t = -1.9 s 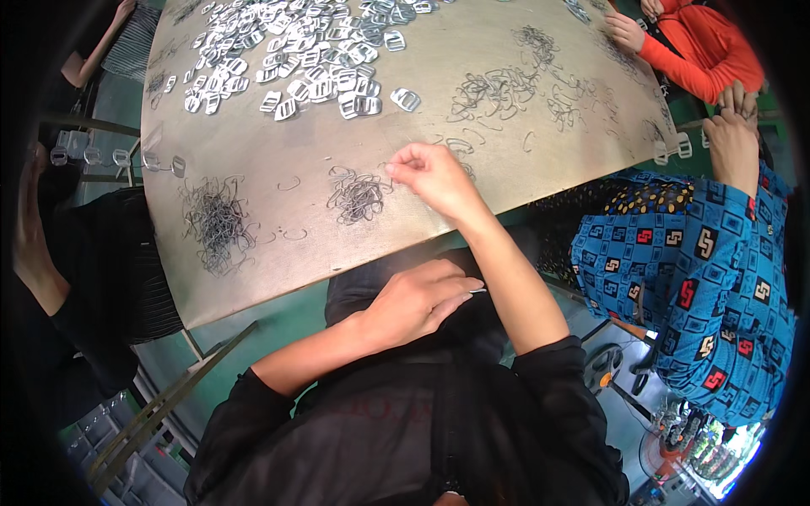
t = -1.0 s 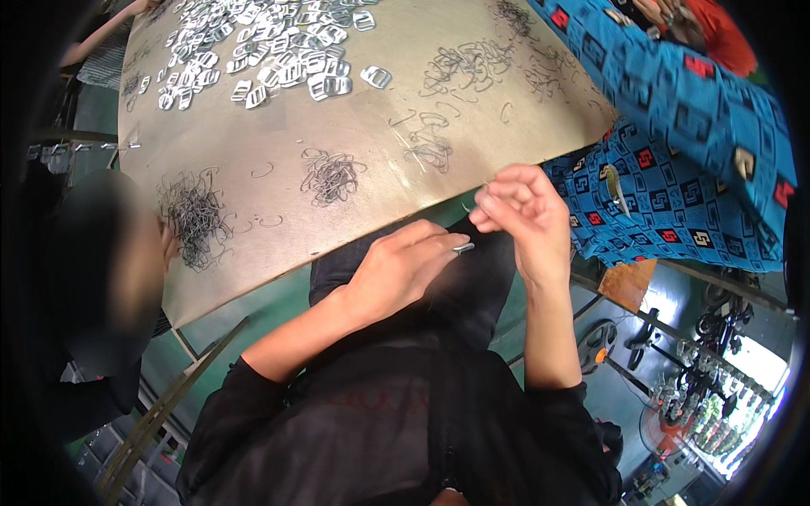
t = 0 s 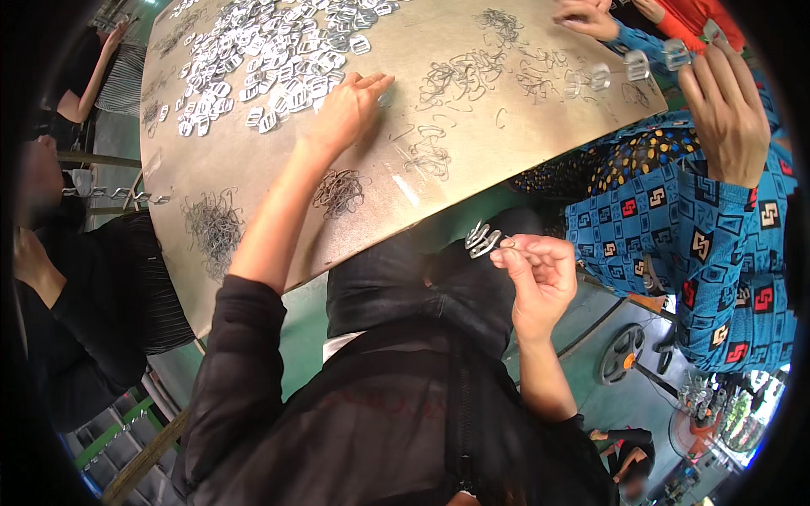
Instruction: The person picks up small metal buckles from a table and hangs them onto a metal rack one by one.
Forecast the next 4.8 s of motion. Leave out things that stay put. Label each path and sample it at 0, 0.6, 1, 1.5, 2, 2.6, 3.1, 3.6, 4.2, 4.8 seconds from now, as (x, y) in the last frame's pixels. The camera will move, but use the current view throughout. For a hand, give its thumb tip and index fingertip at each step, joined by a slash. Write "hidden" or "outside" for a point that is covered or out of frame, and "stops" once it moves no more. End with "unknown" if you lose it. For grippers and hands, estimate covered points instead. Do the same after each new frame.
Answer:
chain of silver buckles and wire hooks: (482, 240) (474, 236) (476, 235) (468, 246) (457, 242) (461, 245) (461, 254) (453, 254) (453, 243) (461, 231)
silver metal buckle: (381, 95) (466, 196) (479, 234) (469, 247) (458, 242) (461, 244) (470, 259) (458, 259) hidden hidden
silver metal buckle: (344, 107) (344, 107) (344, 107) (344, 107) (344, 107) (344, 107) (344, 106) (395, 131) (460, 228) (462, 232)
thin wire hook: (500, 118) (500, 118) (500, 118) (510, 118) (492, 148) (482, 236) (490, 256) (474, 253) hidden hidden
left hand: (374, 98)/(386, 79) (447, 197)/(447, 186) (466, 244)/(467, 232) (457, 257)/(456, 244) (446, 253)/(444, 242) (456, 255)/(456, 242) (345, 109)/(340, 92) (384, 123)/(392, 131) (446, 235)/(460, 219) (452, 237)/(463, 224)
right hand: (508, 254)/(527, 244) (492, 244)/(506, 235) (477, 247)/(492, 237) (509, 119)/(518, 123) (492, 152)/(494, 152) (490, 247)/(517, 229) (495, 267)/(526, 260) (478, 263)/(502, 255) (464, 250)/(483, 242) (442, 124)/(448, 122)

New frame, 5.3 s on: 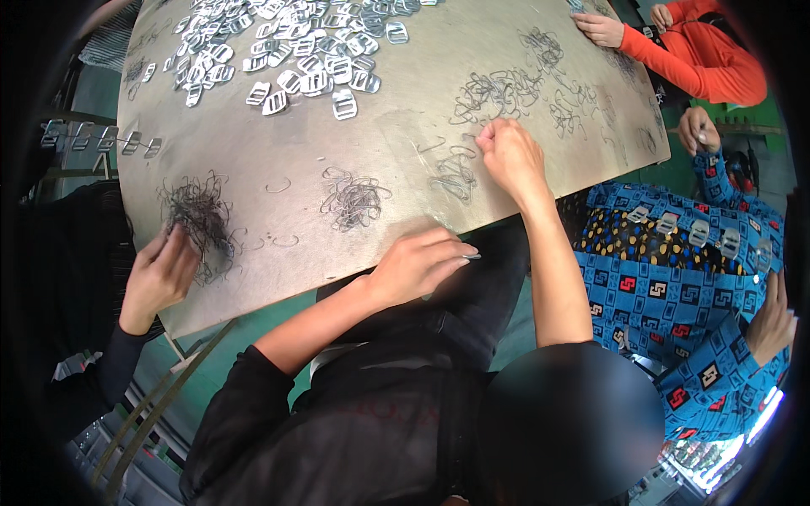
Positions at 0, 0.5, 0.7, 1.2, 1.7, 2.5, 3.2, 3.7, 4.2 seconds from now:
thin wire hook: hidden (458, 146) (461, 149) (378, 155) (280, 188) hidden hidden hidden hidden
right hand: (479, 138)/(483, 137) (463, 143)/(468, 144) (467, 147)/(472, 148) (391, 155)/(394, 148) (294, 187)/(295, 175) (441, 136)/(445, 130) (486, 123)/(470, 104) (494, 118)/(491, 112) (489, 122)/(492, 119)

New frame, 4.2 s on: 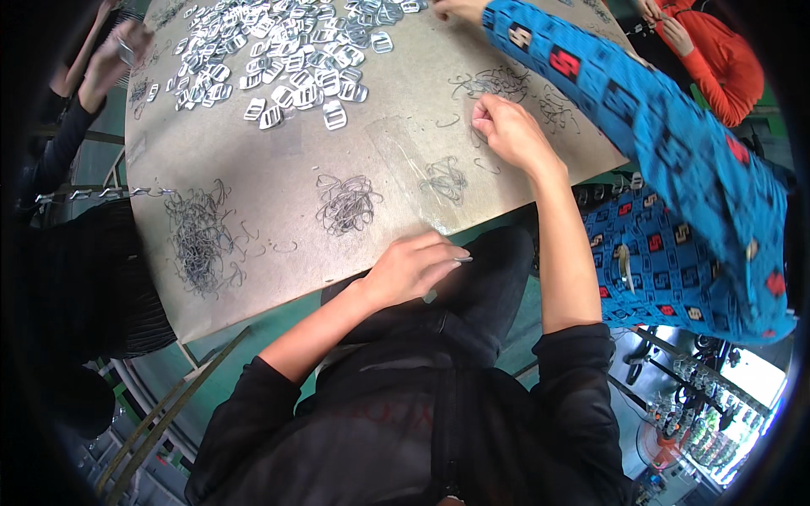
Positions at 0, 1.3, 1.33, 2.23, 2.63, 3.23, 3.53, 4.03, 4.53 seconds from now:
chain of silver buckles and wire hooks: (462, 259) (459, 249) (460, 250) (456, 278) (469, 272) (477, 263) (483, 266) (473, 262) (481, 259)
silver metal buckle: (462, 259) (460, 248) (460, 249) (468, 281) (470, 274) hidden hidden hidden hidden
silver metal buckle: (334, 114) (334, 114) (334, 114) (332, 119) (454, 211) (479, 261) (483, 266) (474, 262) (480, 257)
thin wire hook: (476, 129) (478, 258) (479, 259) (485, 275) (484, 268) hidden hidden hidden hidden
thin wire hook: hidden hidden hidden hidden hidden hidden (485, 129) (484, 156) (506, 250)
left hand: (452, 264)/(465, 255) (451, 256)/(451, 244) (452, 258)/(451, 246) (343, 118)/(337, 100) (438, 210)/(438, 202) (466, 267)/(469, 258) (475, 272)/(475, 264) (465, 269)/(465, 261) (468, 265)/(469, 255)
right hand: (481, 122)/(485, 118) (489, 258)/(507, 244) (489, 257)/(508, 245) (487, 283)/(504, 290) (487, 277)/(500, 283) (499, 259)/(511, 256) (491, 135)/(495, 136) (487, 157)/(486, 158) (508, 259)/(525, 255)

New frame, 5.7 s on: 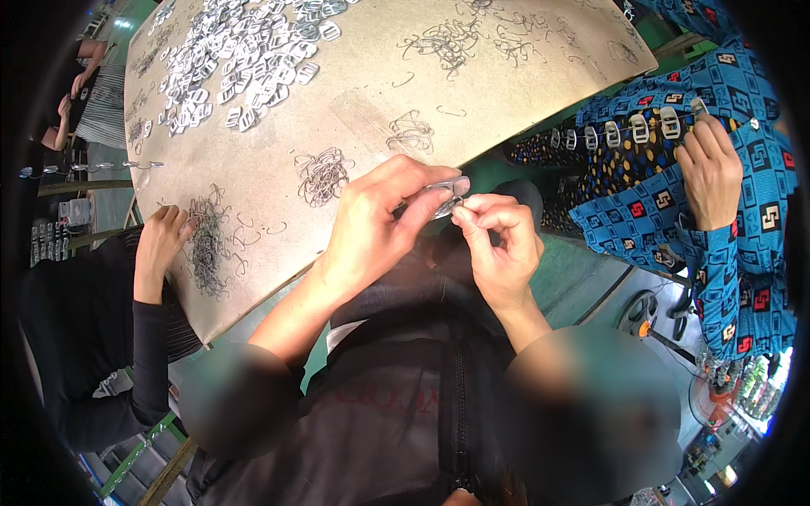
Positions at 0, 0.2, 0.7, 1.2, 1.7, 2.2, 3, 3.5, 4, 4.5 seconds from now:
chain of silver buckles and wire hooks: (444, 209) (447, 203) (455, 214) (453, 225) (455, 228) (444, 218) (426, 229) (427, 229) (444, 221) (449, 219)
silver metal buckle: (448, 187) (450, 196) (453, 214) (452, 226) (454, 229) (442, 219) (441, 233) (436, 231) hidden hidden
silver metal buckle: (306, 72) (306, 72) (306, 72) (306, 72) (306, 72) (306, 72) (276, 97) (280, 98) (447, 197) (450, 219)
thin wire hook: hidden hidden (404, 82) (409, 87) (402, 87) (457, 175) (461, 227) (451, 223) (458, 217) hidden
left hand: (439, 196)/(449, 178) (441, 205)/(452, 188) (440, 223)/(452, 206) (440, 233)/(453, 220) (442, 235)/(454, 220) (434, 225)/(436, 212) (276, 94)/(264, 88) (283, 110)/(279, 89) (442, 208)/(443, 190) (448, 226)/(444, 217)
right hand: (458, 211)/(479, 219) (454, 216)/(471, 219) (415, 89)/(419, 82) (423, 91)/(422, 85) (411, 89)/(413, 83) (463, 160)/(471, 143) (467, 239)/(495, 244) (458, 232)/(477, 242) (464, 225)/(479, 236) (489, 192)/(497, 188)

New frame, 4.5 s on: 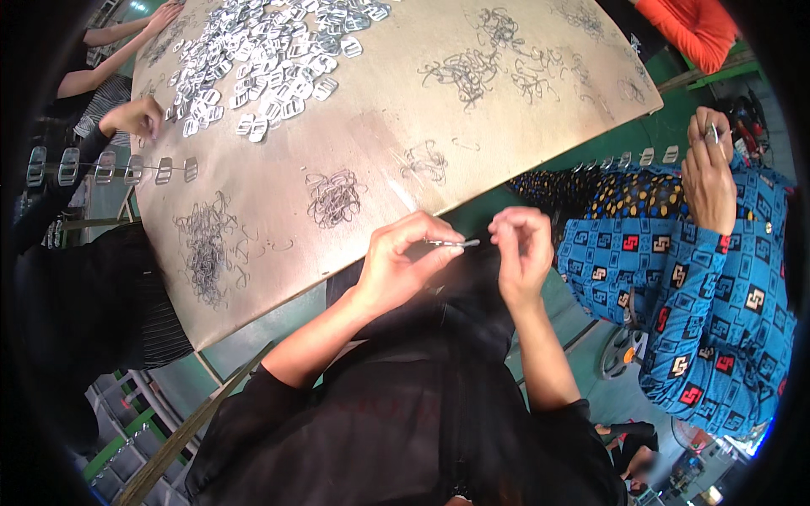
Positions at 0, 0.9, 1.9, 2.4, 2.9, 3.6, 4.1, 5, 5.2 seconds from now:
chain of silver buckles and wire hooks: (456, 244) (451, 237) (451, 238) (451, 238) (436, 237) (449, 241) (456, 230) (445, 234) (442, 235)
silver metal buckle: (456, 244) (455, 240) (456, 240) (456, 241) (440, 238) (452, 241) (456, 230) stops
silver metal buckle: hidden hidden hidden hidden hidden hidden hidden (323, 84) (339, 101)
thin wire hook: hidden hidden (410, 100) (352, 127) hidden hidden hidden hidden hidden
thin wire hook: hidden hidden hidden hidden hidden (429, 121) (475, 230) stops
left hand: (454, 251)/(452, 242) (451, 244)/(453, 236) (449, 247)/(454, 236) (449, 247)/(453, 238) (448, 247)/(455, 230) (452, 246)/(453, 238) (451, 237)/(449, 227) (327, 85)/(314, 77) (347, 104)/(345, 90)
right hand: (494, 220)/(503, 216) (459, 97)/(457, 85) (424, 92)/(431, 87) (360, 138)/(364, 131) (347, 156)/(353, 149) (429, 127)/(434, 124) (485, 227)/(494, 219) (475, 240)/(486, 251) (474, 237)/(485, 248)

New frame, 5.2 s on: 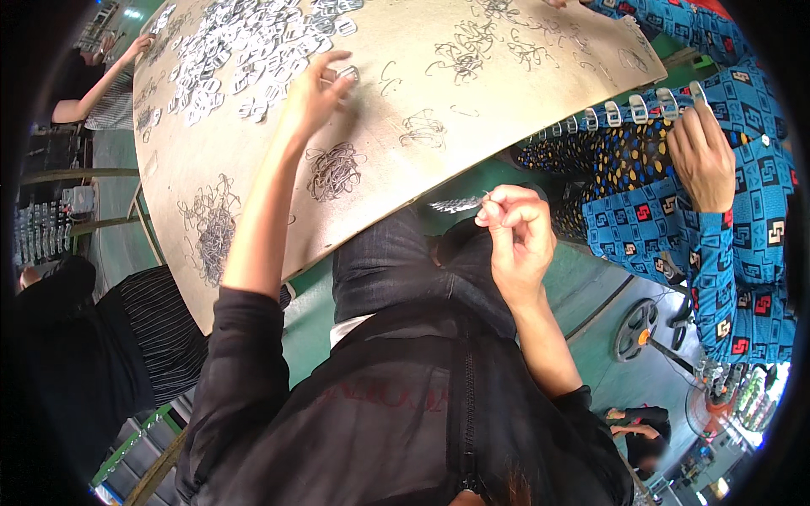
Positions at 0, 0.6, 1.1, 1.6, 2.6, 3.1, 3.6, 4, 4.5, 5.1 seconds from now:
chain of silver buckles and wire hooks: (456, 204) (473, 192) (478, 202) (472, 199) (469, 204) (465, 201) (452, 211) (457, 209) (463, 214) (479, 223)
silver metal buckle: (346, 76) (479, 176) (478, 202) (472, 199) (469, 204) (465, 202) (468, 211) (464, 214) hidden hidden
silver metal buckle: hidden hidden hidden hidden hidden hidden (315, 44) (410, 95) (475, 198) (479, 223)
thin wire hook: hidden hidden hidden (481, 85) (473, 108) (487, 189) (484, 206) (478, 208) hidden hidden
left hand: (354, 78)/(351, 65) (472, 184)/(470, 175) (472, 210)/(467, 202) (463, 206)/(460, 202) (466, 214)/(467, 203) (463, 212)/(463, 197) (316, 44)/(309, 36) (392, 94)/(396, 84) (459, 207)/(469, 190) (466, 230)/(479, 215)
right hand: (490, 206)/(503, 217) (488, 199)/(501, 211) (478, 98)/(485, 77) (482, 78)/(487, 76) (486, 121)/(495, 111) (495, 199)/(526, 181) (491, 220)/(525, 213) (484, 219)/(513, 213) (477, 221)/(499, 215) (450, 93)/(448, 86)

